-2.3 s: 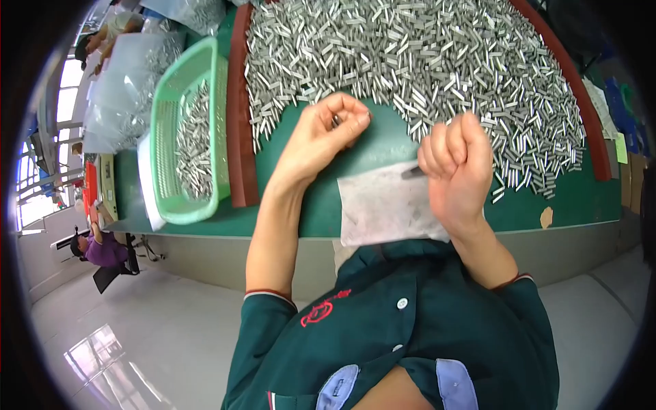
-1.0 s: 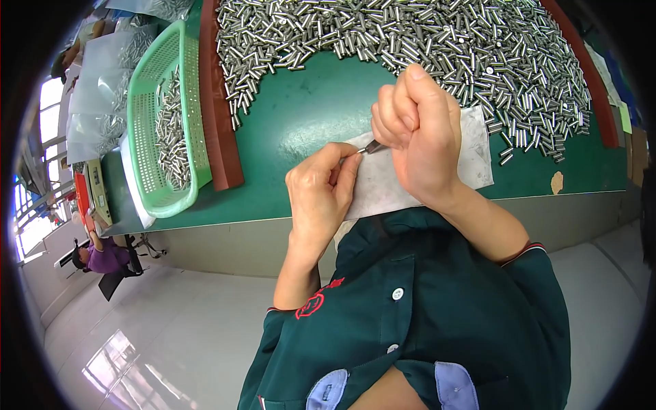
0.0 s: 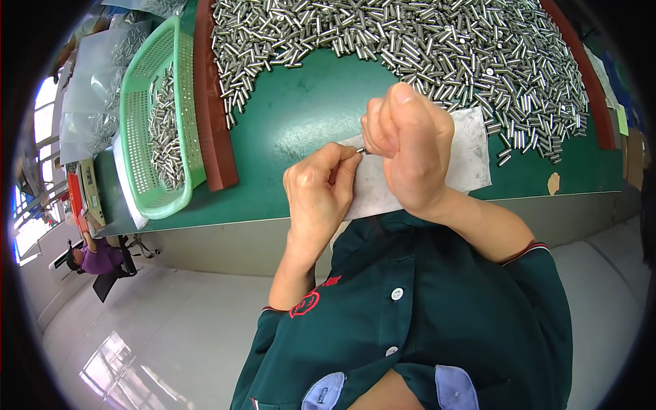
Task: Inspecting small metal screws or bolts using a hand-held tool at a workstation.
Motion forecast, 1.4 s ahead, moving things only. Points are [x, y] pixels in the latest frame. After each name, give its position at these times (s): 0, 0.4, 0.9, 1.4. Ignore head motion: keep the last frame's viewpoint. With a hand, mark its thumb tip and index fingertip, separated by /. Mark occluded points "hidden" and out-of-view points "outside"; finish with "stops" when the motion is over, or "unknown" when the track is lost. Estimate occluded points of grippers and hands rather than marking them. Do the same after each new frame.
dark metal hand tool: hidden [383, 149] [440, 108] hidden
small silver metal pin: [360, 151] [356, 149] [319, 41] hidden
left hand: [350, 157]/[343, 161] [346, 153]/[342, 155] [308, 39]/[330, 32] [306, 37]/[305, 42]
right hand: [396, 90]/[398, 141] [420, 76]/[415, 130] [522, 54]/[505, 102] unknown

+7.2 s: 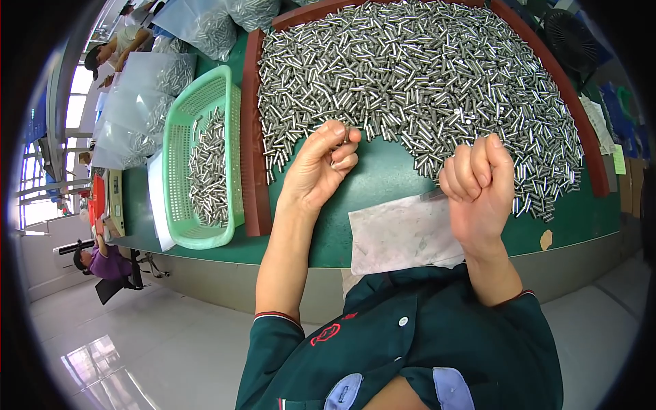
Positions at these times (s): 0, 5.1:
left hand: [335, 128]/[337, 131] [353, 132]/[349, 134]

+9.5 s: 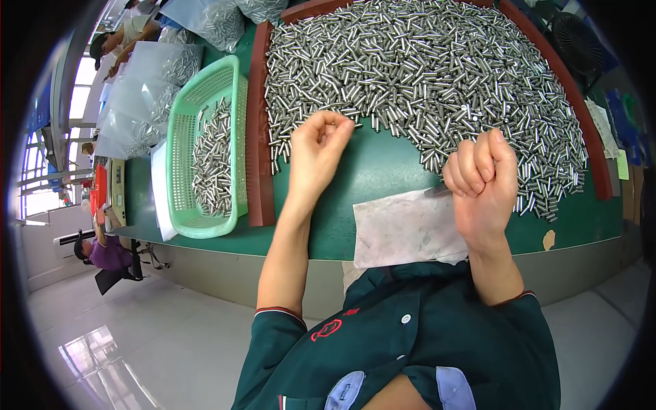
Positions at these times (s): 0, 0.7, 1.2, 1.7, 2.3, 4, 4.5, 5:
left hand: [347, 126]/[342, 129] [358, 129]/[352, 131] [352, 129]/[361, 118] [330, 116]/[346, 119] [349, 123]/[345, 125] [343, 129]/[330, 131] [352, 129]/[353, 122] [350, 131]/[360, 124]

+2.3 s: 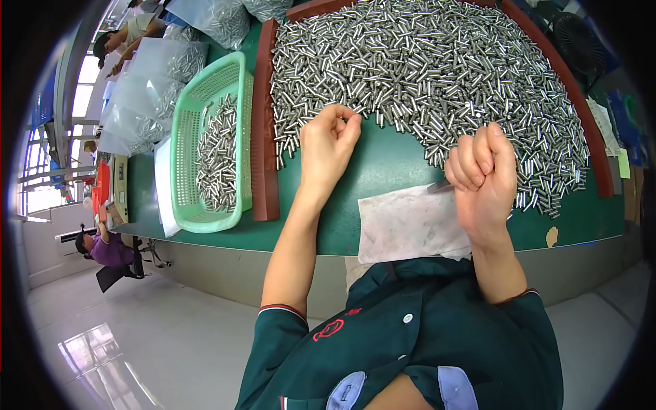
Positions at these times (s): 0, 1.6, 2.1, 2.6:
left hand: [354, 119]/[350, 121] [348, 125]/[335, 127] [357, 124]/[359, 118] [356, 127]/[365, 120]

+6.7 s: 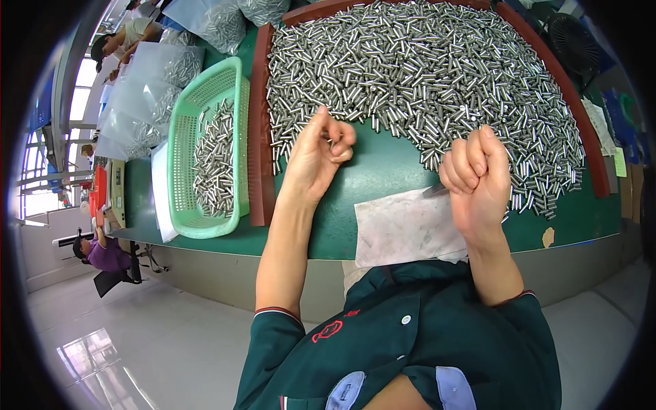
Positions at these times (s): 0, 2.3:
left hand: [322, 111]/[336, 133] [350, 127]/[354, 123]

